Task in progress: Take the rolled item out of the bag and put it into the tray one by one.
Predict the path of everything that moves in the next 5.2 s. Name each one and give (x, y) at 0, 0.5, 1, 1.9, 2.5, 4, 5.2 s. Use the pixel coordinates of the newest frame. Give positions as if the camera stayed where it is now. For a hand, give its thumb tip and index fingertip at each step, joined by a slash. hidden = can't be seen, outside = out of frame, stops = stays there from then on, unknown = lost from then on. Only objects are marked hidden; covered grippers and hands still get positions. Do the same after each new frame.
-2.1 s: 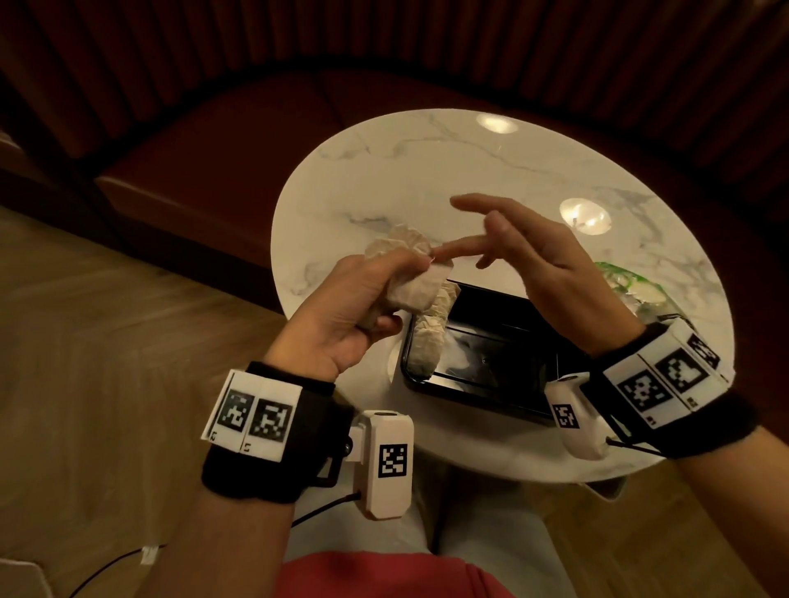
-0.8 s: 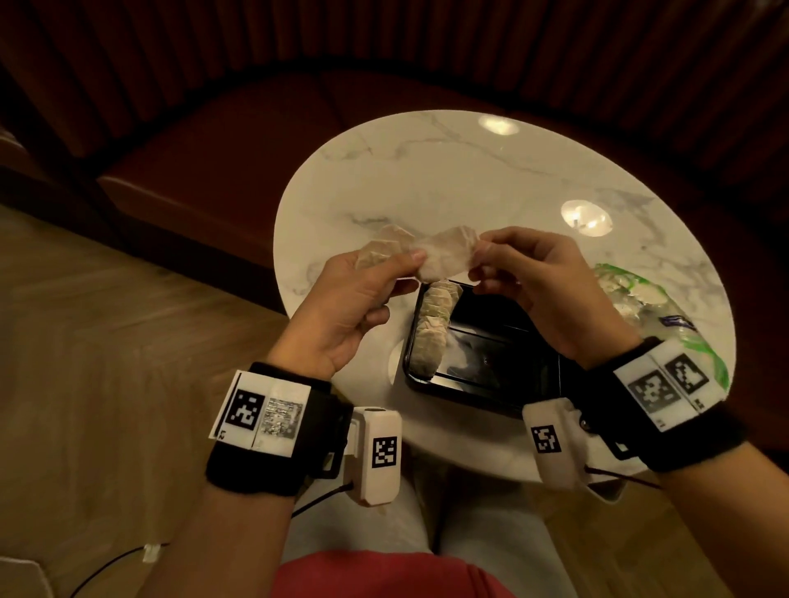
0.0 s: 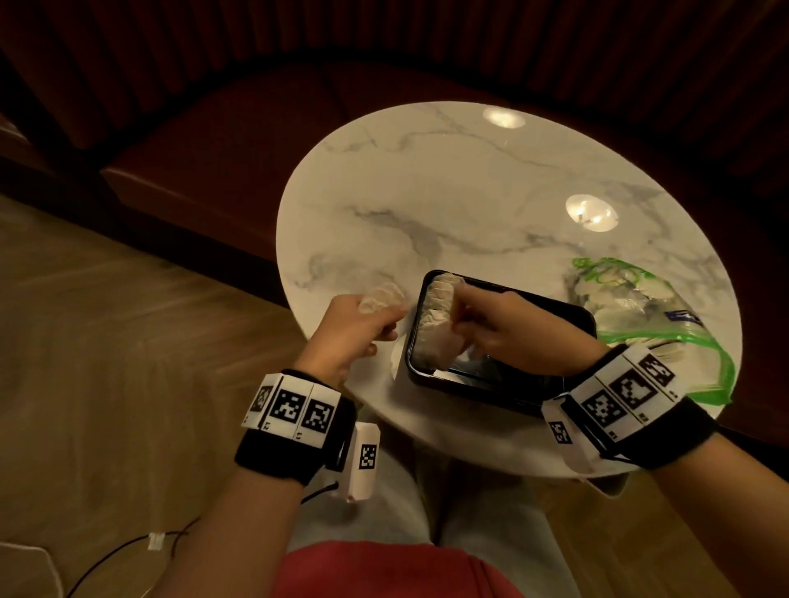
small bunch of white tea bags: (382, 298) (393, 321) (396, 321) (395, 307) (380, 286) (396, 325) (389, 312)
white tea bag: (441, 342) (428, 355) (426, 356) (431, 358) (431, 358) hidden hidden
tea bag with dark tag: hidden hidden hidden hidden (432, 278) (431, 362) (430, 364)
left hand: (405, 301)/(399, 307) (416, 333)/(415, 330) (416, 340)/(418, 331) (422, 327)/(417, 310) (412, 281)/(416, 285) (420, 338)/(410, 341) (426, 312)/(411, 325)
right hand: (456, 322)/(457, 323) (433, 332)/(436, 334) (451, 374)/(420, 369) (427, 314)/(421, 310) (453, 277)/(443, 278) (444, 352)/(452, 328) (438, 346)/(454, 341)

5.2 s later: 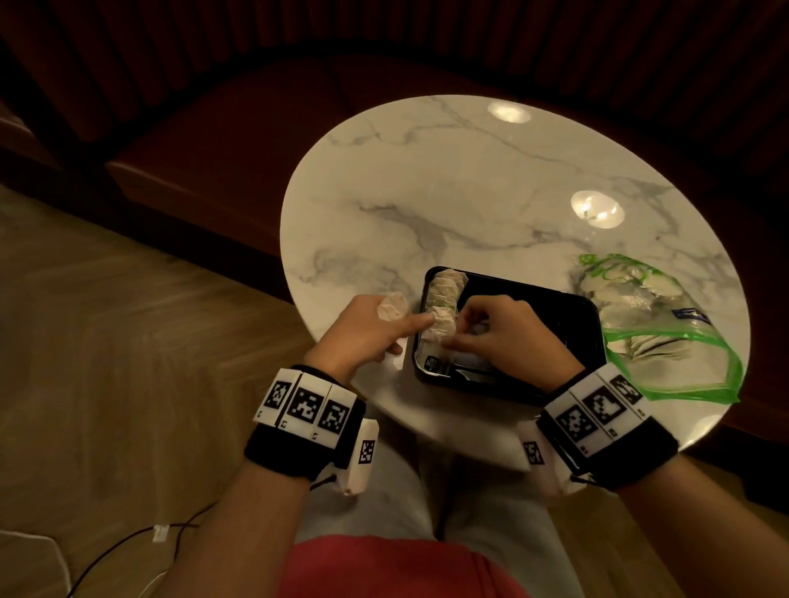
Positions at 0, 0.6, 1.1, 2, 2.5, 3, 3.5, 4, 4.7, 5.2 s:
small bunch of white tea bags: (393, 307) (399, 315) (386, 301) (398, 316) (399, 318) (397, 317) (397, 317) (419, 309) (437, 355) (433, 347)
white tea bag: hidden (411, 297) (459, 288) (436, 351) (433, 356) (434, 350) (433, 349) (435, 362) hidden hidden
left hand: (431, 308)/(415, 320) (370, 230)/(456, 282) (375, 248)/(412, 293) (417, 331)/(415, 328) (421, 332)/(418, 329) (419, 331)/(416, 326) (420, 331)/(416, 326) (455, 347)/(453, 314) (422, 339)/(417, 318) (419, 337)/(415, 322)
right hand: (442, 341)/(458, 336) (417, 288)/(420, 291) (468, 275)/(465, 279) (445, 343)/(456, 317) (441, 357)/(437, 346) (432, 349)/(443, 338) (441, 339)/(442, 328) (432, 301)/(428, 294) (439, 343)/(436, 343) (438, 365)/(453, 342)

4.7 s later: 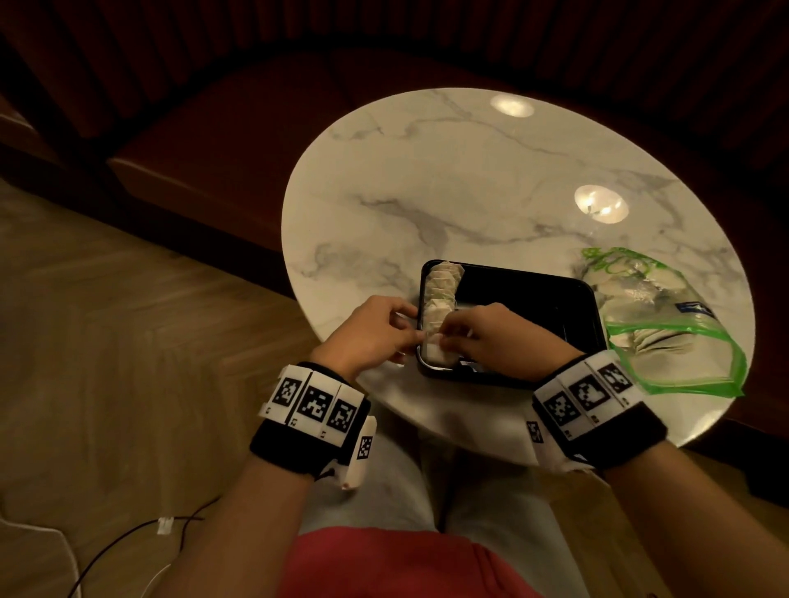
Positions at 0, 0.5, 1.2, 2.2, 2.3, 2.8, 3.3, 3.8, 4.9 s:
small bunch of white tea bags: (439, 349) (435, 342) (434, 336) (428, 328) (428, 328) (428, 328) (428, 328) (428, 328) hidden
clear zip bag with green trim: (661, 321) (661, 321) (661, 321) (661, 321) (661, 321) (672, 321) (671, 321) (691, 317) (782, 332)
bunch of tagged tea bags: hidden hidden hidden hidden hidden hidden hidden (694, 339) (555, 332)
left hand: (424, 333)/(419, 312) (421, 331)/(417, 317) (415, 324)/(415, 311) (558, 312)/(554, 309) (609, 346)/(606, 338) (610, 364)/(629, 343) (614, 370)/(625, 347) (639, 346)/(658, 315) (558, 305)/(552, 313)
right hand: (441, 337)/(438, 337) (439, 359)/(454, 336) (439, 344)/(448, 336) (661, 359)/(681, 350) (649, 360)/(677, 346) (659, 328)/(660, 338) (653, 342)/(667, 335) (685, 359)/(711, 324) (553, 348)/(557, 287)

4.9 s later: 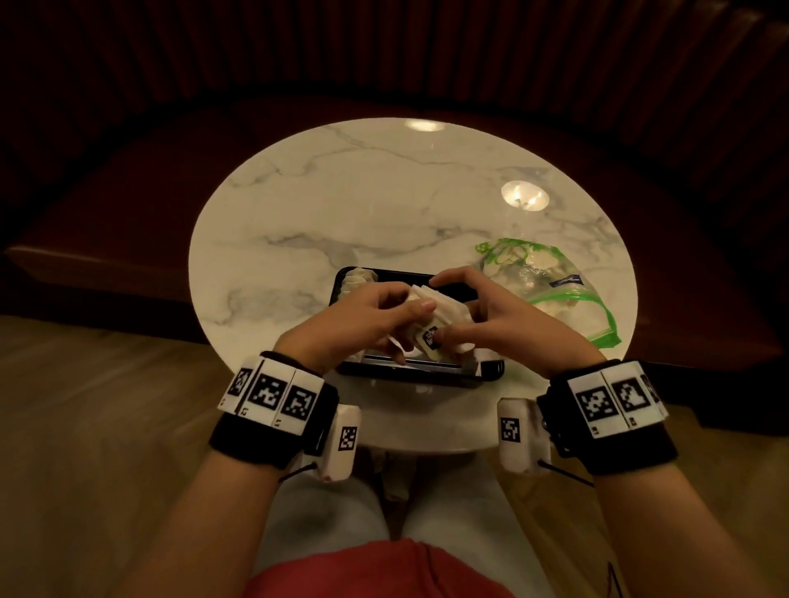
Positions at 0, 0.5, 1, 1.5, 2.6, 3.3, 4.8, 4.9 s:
bunch of tagged tea bags: (436, 323) (401, 283) (392, 293) (364, 278) (351, 294) (375, 270) (351, 259) (349, 257)
white tea bag with string: hidden hidden hidden hidden (442, 326) (420, 295) (386, 274) (386, 274)
left hand: (431, 299)/(435, 306) (402, 278)/(390, 274) (414, 310)/(424, 298) (381, 283)/(391, 280) (377, 309)/(378, 292) (410, 278)/(409, 277) (374, 249)/(377, 256) (375, 248)/(378, 255)
right hand: (435, 338)/(430, 282) (419, 280)/(424, 244) (406, 286)/(397, 247) (428, 349)/(433, 356) (440, 311)/(426, 297) (427, 270)/(416, 234) (435, 268)/(419, 251) (440, 269)/(427, 238)

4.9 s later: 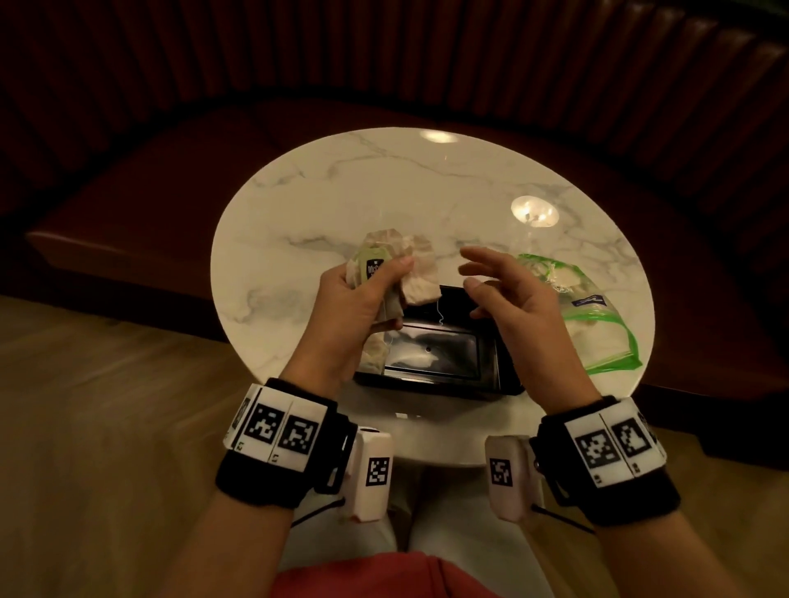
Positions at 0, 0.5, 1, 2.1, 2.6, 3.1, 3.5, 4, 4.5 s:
bunch of tagged tea bags: (383, 265) (375, 276) (391, 282) (385, 281) (406, 300) (407, 303) (407, 297) (369, 296) (324, 294)
white tea bag with string: (419, 284) (408, 291) (429, 291) (420, 285) (447, 305) (451, 307) (447, 307) (430, 298) (411, 298)
left hand: (410, 258)/(413, 265) (403, 264)/(404, 270) (417, 265)/(424, 274) (422, 276)/(417, 275) (446, 304)/(441, 298) (449, 309)/(440, 309) (445, 298)/(441, 297) (403, 294)/(400, 297) (356, 289)/(356, 293)
right hand: (471, 282)/(460, 251) (445, 316)/(425, 330) (440, 314)/(427, 338) (441, 339)/(431, 359) (457, 287)/(448, 288) (462, 264)/(449, 267) (491, 242)/(448, 278) (438, 278)/(425, 257) (415, 287)/(411, 285)

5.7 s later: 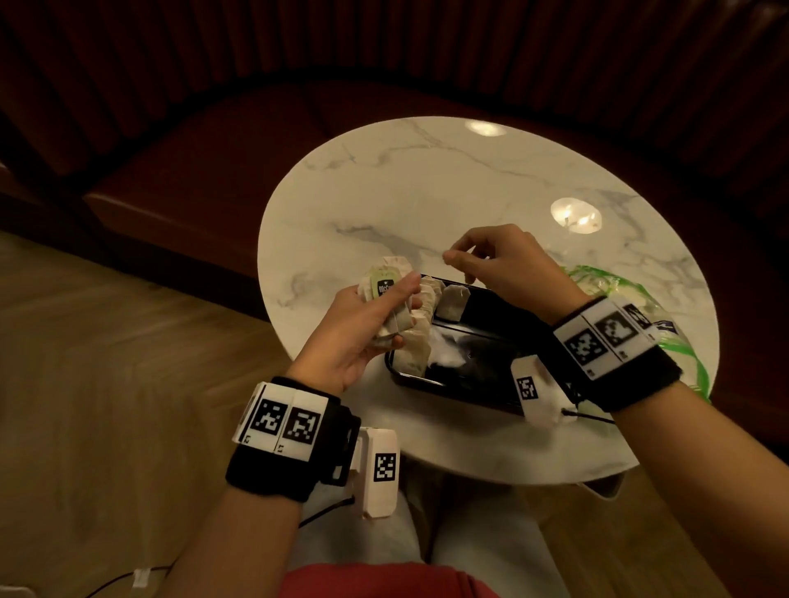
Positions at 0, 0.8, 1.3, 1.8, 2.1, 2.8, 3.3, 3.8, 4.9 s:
bunch of tagged tea bags: (386, 290) (411, 302) (397, 284) (407, 284) (400, 285) (374, 292) (378, 299) (384, 301) (398, 289)
tea bag with green and dark tag: (385, 287) (416, 293) (444, 265) (451, 278) (461, 282) (454, 308) (453, 306) (454, 306) hidden
tea bag with green and dark tag: hidden hidden hidden hidden hidden hidden (381, 315) (387, 313) (444, 299)
left hand: (417, 271)/(420, 284) (395, 241)/(444, 281) (437, 290)/(437, 272) (445, 305)/(444, 286) (438, 292)/(434, 285) (399, 264)/(401, 277) (406, 274)/(406, 286) (404, 268)/(411, 284) (434, 305)/(430, 295)
right hand: (445, 251)/(449, 262) (418, 283)/(426, 288) (457, 259)/(459, 252) (463, 269)/(454, 256) (475, 275)/(467, 265) (463, 298)/(458, 295) (463, 303)/(467, 295) (478, 297)/(478, 298) (458, 284)/(461, 292)

